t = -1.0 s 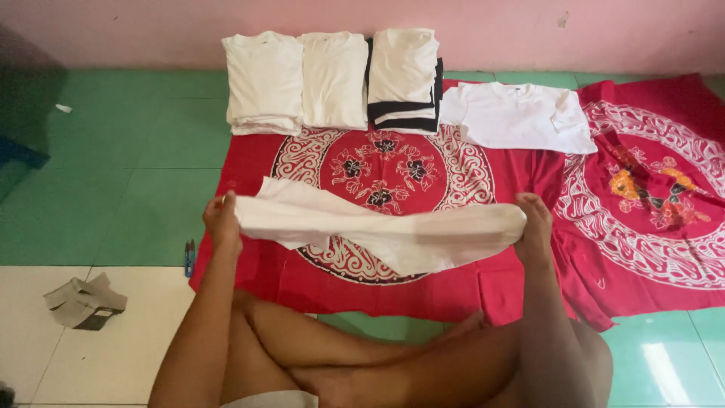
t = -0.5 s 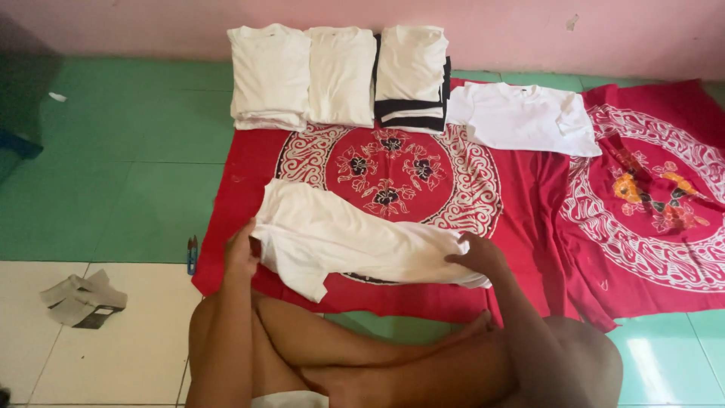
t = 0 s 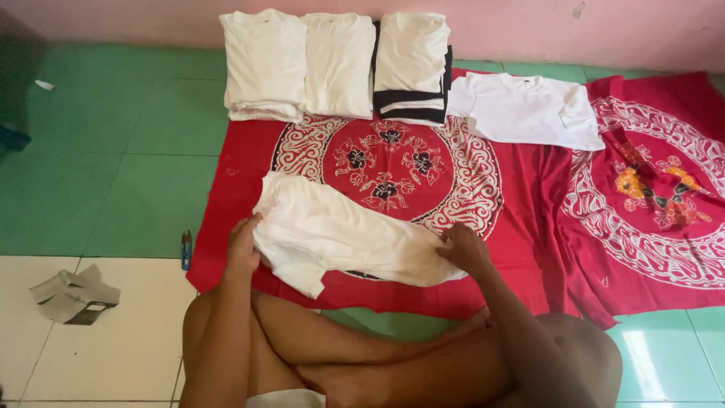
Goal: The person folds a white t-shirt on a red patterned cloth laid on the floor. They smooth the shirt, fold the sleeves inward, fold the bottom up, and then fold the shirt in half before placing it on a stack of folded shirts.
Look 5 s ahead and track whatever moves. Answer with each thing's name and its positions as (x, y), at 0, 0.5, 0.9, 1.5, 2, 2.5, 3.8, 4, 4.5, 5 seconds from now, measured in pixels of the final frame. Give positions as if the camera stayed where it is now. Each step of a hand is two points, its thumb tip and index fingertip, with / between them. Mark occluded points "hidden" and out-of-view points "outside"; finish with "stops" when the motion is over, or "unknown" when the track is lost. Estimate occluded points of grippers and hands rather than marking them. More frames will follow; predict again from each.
white t-shirt: (353, 236) (352, 236) (358, 234) (365, 210) (373, 210) (374, 206) (384, 226) (386, 227) (385, 212) (382, 221)
left hand: (262, 211)/(259, 221) (266, 207)/(263, 217) (256, 204)/(255, 215) (263, 205)/(262, 210) (286, 236)/(283, 240) (294, 240)/(289, 242) (276, 177)/(274, 164) (293, 178)/(295, 167) (280, 153)/(281, 151) (308, 175)/(299, 150)
right hand: (434, 251)/(441, 240) (414, 255)/(420, 234) (424, 222)/(432, 210) (467, 205)/(474, 184) (444, 251)/(451, 230) (482, 222)/(483, 226) (474, 219)/(483, 197) (458, 203)/(473, 183) (498, 163)/(503, 162) (459, 192)/(480, 171)

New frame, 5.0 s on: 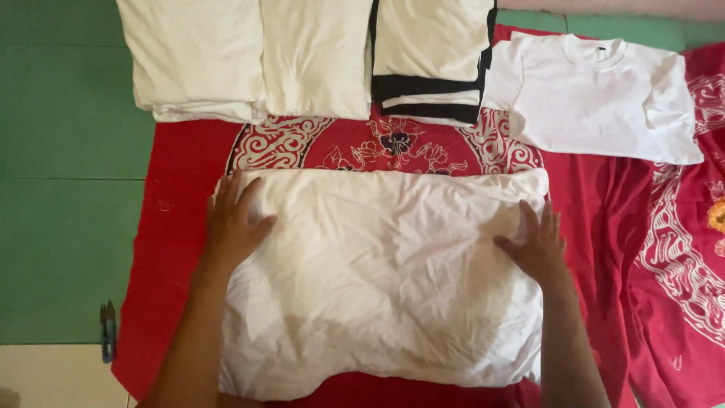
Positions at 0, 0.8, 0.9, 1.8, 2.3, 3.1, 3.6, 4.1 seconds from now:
white t-shirt: (383, 278) (380, 277) (380, 279) (391, 262) (387, 280) (393, 274) (394, 236) (394, 230)
left hand: (274, 219)/(259, 180) (224, 235)/(207, 223) (210, 262)/(201, 257) (214, 331)/(206, 322) outside/(208, 363) (216, 381)/(203, 373) (204, 208)/(182, 189) (222, 269)/(213, 258)
right hand: (494, 235)/(525, 202) (530, 254)/(566, 222) (538, 272)/(577, 236) (525, 336)/(541, 326) (549, 363)/(567, 330) (549, 341)/(550, 327) (561, 240)/(557, 242) (526, 284)/(548, 277)

